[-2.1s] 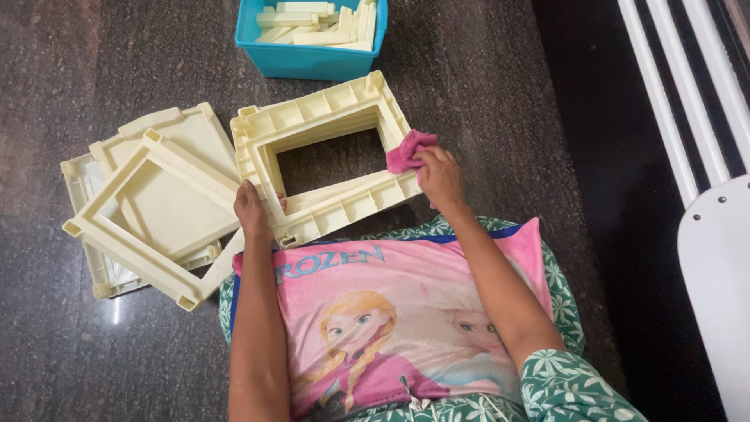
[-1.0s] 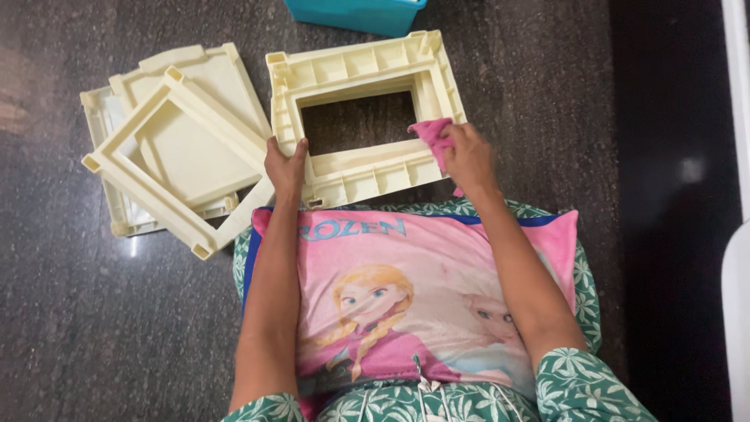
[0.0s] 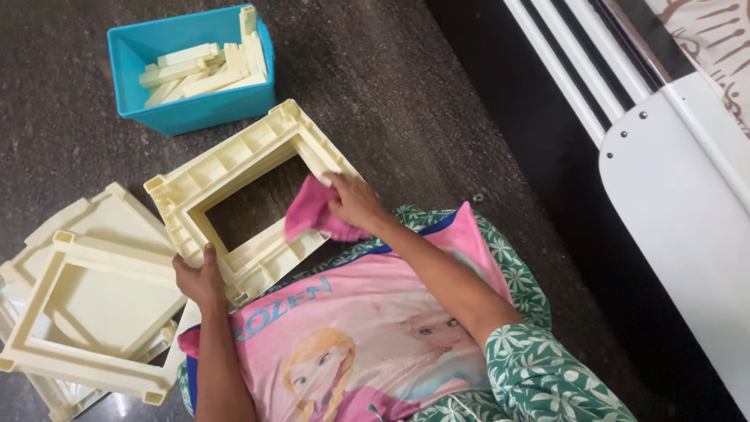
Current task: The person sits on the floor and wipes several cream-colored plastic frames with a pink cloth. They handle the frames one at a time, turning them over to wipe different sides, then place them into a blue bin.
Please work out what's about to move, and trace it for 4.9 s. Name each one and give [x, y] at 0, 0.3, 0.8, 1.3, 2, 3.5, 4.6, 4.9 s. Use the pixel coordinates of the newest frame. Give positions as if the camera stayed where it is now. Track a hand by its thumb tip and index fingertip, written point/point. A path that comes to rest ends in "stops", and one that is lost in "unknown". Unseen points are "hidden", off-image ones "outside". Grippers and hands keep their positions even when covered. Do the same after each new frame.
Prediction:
pink cloth: [316, 209] [310, 200] [297, 215] [328, 233] [323, 236] [289, 248] [243, 220] [215, 237]
cream plastic frame: [255, 202] [261, 202] [262, 202] [266, 203] [269, 205] [277, 204] [272, 193] [278, 194]
left hand: [210, 243]/[189, 248] [212, 242]/[190, 247] [212, 242]/[190, 245] [214, 242]/[185, 246] [218, 242]/[184, 248] [219, 233]/[181, 237] [179, 235]/[188, 226] [191, 236]/[201, 231]
right hand: [331, 202]/[321, 178] [324, 226]/[314, 195] [326, 229]/[309, 219] [340, 232]/[330, 228] [336, 234]/[329, 232] [304, 242]/[290, 243] [263, 213]/[248, 210] [226, 234]/[210, 229]

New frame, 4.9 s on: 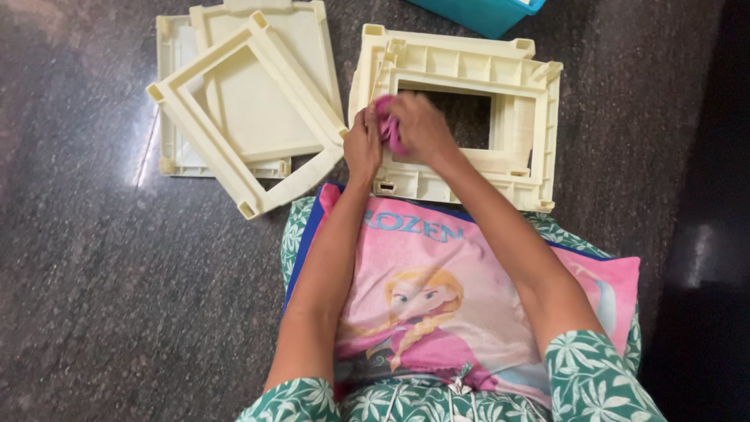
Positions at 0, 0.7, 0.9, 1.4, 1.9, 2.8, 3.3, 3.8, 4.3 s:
pink cloth: [388, 123] [531, 112] [526, 160] [547, 159] [592, 157] [608, 96] [434, 123] [525, 143] [599, 172]
cream plastic frame: [464, 127] [462, 134] [462, 135] [459, 136] [538, 53] [504, 123] [481, 113] [428, 83] [463, 103]
left hand: [371, 107]/[370, 107] [390, 129]/[364, 113] [390, 128]/[363, 111] [444, 188]/[457, 168] [477, 161]/[485, 119] [432, 132]/[435, 145] [392, 113]/[413, 108] [335, 100]/[368, 85] [375, 116]/[387, 105]
right hand: [399, 128]/[389, 113] [549, 117]/[541, 107] [548, 170]/[539, 157] [560, 158]/[564, 144] [610, 150]/[611, 140] [615, 116]/[623, 100] [435, 151]/[430, 133] [541, 166]/[530, 153] [597, 184]/[572, 143]

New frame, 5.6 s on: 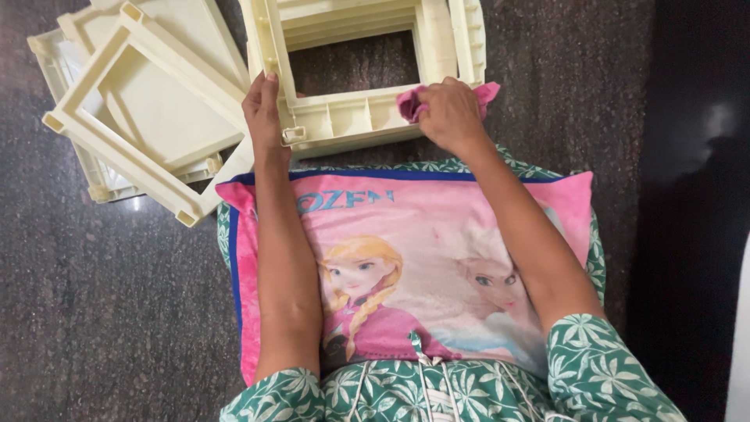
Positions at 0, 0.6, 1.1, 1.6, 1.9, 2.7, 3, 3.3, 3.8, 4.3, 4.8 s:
pink cloth: [422, 103] [395, 114] [380, 116] [430, 110] [427, 102] [408, 115] [408, 111] [408, 110] [349, 122] [383, 127] [415, 128]
cream plastic frame: [369, 35] [384, 36] [408, 31] [248, 42] [158, 76] [155, 82] stops
cream plastic frame: [352, 49] [352, 49] [352, 49] [352, 49] [352, 49] [379, 80] [384, 79] [384, 81] [391, 74] stops
left hand: [271, 74]/[283, 70] [287, 71]/[287, 56] [307, 82]/[301, 61] [224, 92]/[225, 77] [165, 125]/[185, 121] [307, 99]/[273, 85] [326, 111]/[295, 115] [323, 111]/[295, 114] [325, 105]/[306, 122] [324, 99]/[302, 110] [325, 98]/[300, 105]
right hand: [424, 111]/[419, 104] [404, 117]/[392, 102] [386, 140]/[379, 121] [438, 119]/[436, 100] [431, 120]/[432, 98] [412, 155]/[412, 109] [413, 149]/[414, 102] [412, 148]/[414, 104] [356, 149]/[344, 120] [387, 133]/[376, 124] [415, 122]/[407, 114]

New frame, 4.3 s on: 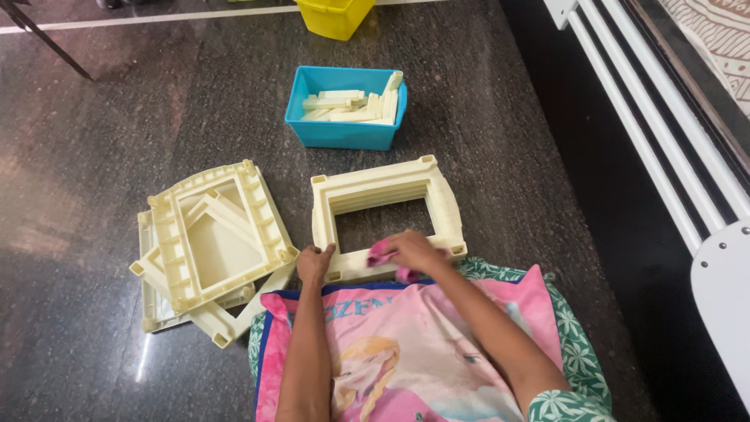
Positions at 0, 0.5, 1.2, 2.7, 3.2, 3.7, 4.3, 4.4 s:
pink cloth: [387, 254] [414, 253] [442, 254] [397, 247] [398, 252] [398, 256] [467, 261] [467, 260]
cream plastic frame: [386, 216] [385, 215] [382, 216] [363, 215] [363, 215] [367, 214] [380, 213] [382, 213]
left hand: [338, 238]/[321, 247] [339, 237]/[320, 243] [337, 238]/[318, 245] [332, 231]/[323, 242] [323, 226]/[328, 245] [342, 242]/[334, 239] [333, 239]/[325, 239] [336, 241]/[324, 241]
right hand: [390, 259]/[381, 253] [413, 249]/[406, 243] [437, 253]/[437, 251] [394, 251]/[390, 230] [383, 279]/[374, 241] [384, 259]/[376, 240] [447, 220]/[468, 214] [447, 221]/[464, 214]

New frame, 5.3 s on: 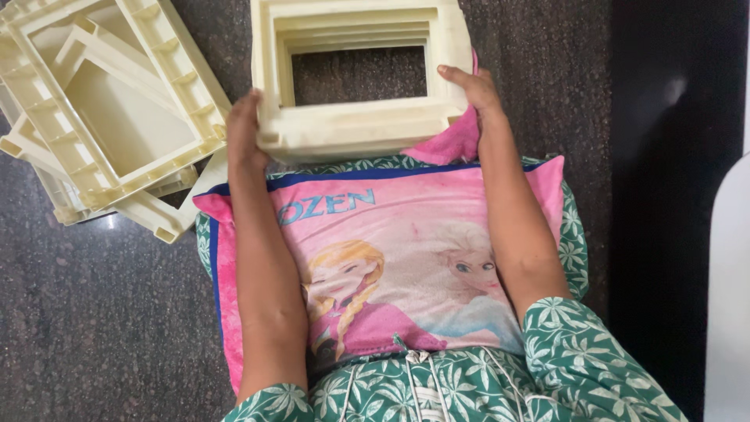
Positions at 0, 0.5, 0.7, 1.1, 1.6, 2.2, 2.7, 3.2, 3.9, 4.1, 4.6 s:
pink cloth: [452, 136] [406, 138] [388, 147] [423, 123] [427, 118] [427, 103] [427, 131] [382, 129] [437, 130] [440, 127] [450, 124]
cream plastic frame: [361, 59] [357, 25] [330, 30] [297, 49] [328, 68] [326, 64] [345, 33] [310, 41] [325, 72] [325, 71] [320, 59]
stack of cream plastic frames: [361, 73] [357, 37] [332, 41] [300, 58] [329, 74] [326, 72] [344, 46] [315, 50] [330, 80] stops
left hand: [254, 88]/[265, 91] [282, 91]/[291, 108] [312, 95]/[287, 91] [280, 102]/[253, 90] [288, 107]/[266, 94] [283, 105]/[263, 90] [268, 91]/[246, 94] [273, 101]/[249, 99] [274, 103]/[252, 91] [271, 97]/[247, 94] [250, 87]/[238, 85]
right hand: [444, 72]/[445, 72] [440, 71]/[432, 73] [399, 84]/[394, 95] [428, 85]/[437, 79] [403, 97]/[413, 94] [405, 88]/[412, 76] [427, 68]/[422, 70] [373, 103]/[367, 107] [432, 76]/[451, 67] [438, 82]/[449, 82] [454, 74]/[461, 71]

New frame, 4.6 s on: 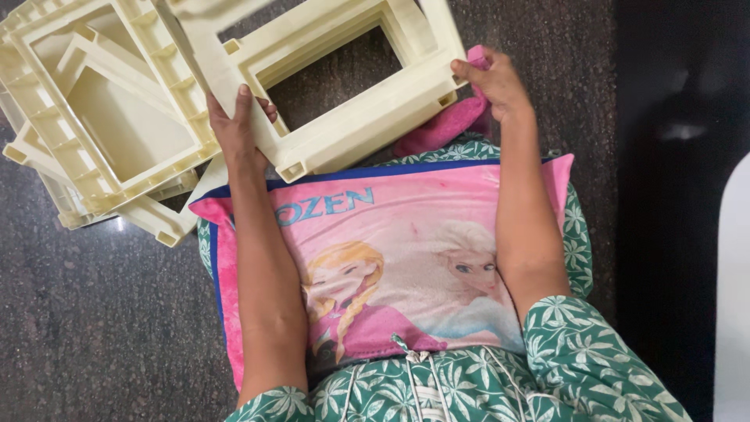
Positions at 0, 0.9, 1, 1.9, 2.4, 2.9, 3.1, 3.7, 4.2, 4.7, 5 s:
pink cloth: [451, 117] [325, 79] [324, 103] [356, 119] [408, 99] [351, 109] [434, 52] [345, 77] [254, 103] [367, 110] [356, 94]
cream plastic frame: [316, 53] [336, 49] [337, 52] [337, 59] [340, 57] [336, 58] [331, 56] [336, 53] [342, 50] [332, 41] [309, 49]
left hand: [245, 84]/[234, 81] [236, 69]/[250, 75] [236, 72]/[250, 76] [238, 74]/[257, 79] [236, 73]/[256, 77] [235, 72]/[253, 78] [235, 70]/[253, 76] [247, 67]/[264, 70] [207, 73]/[247, 55] [211, 58]/[246, 64] [180, 74]/[221, 77]
right hand: [454, 66]/[461, 63] [340, 4]/[320, 25] [294, 23]/[289, 19] [333, 147]/[341, 132] [394, 113]/[403, 99] [363, 126]/[364, 114] [430, 61]/[441, 54] unknown

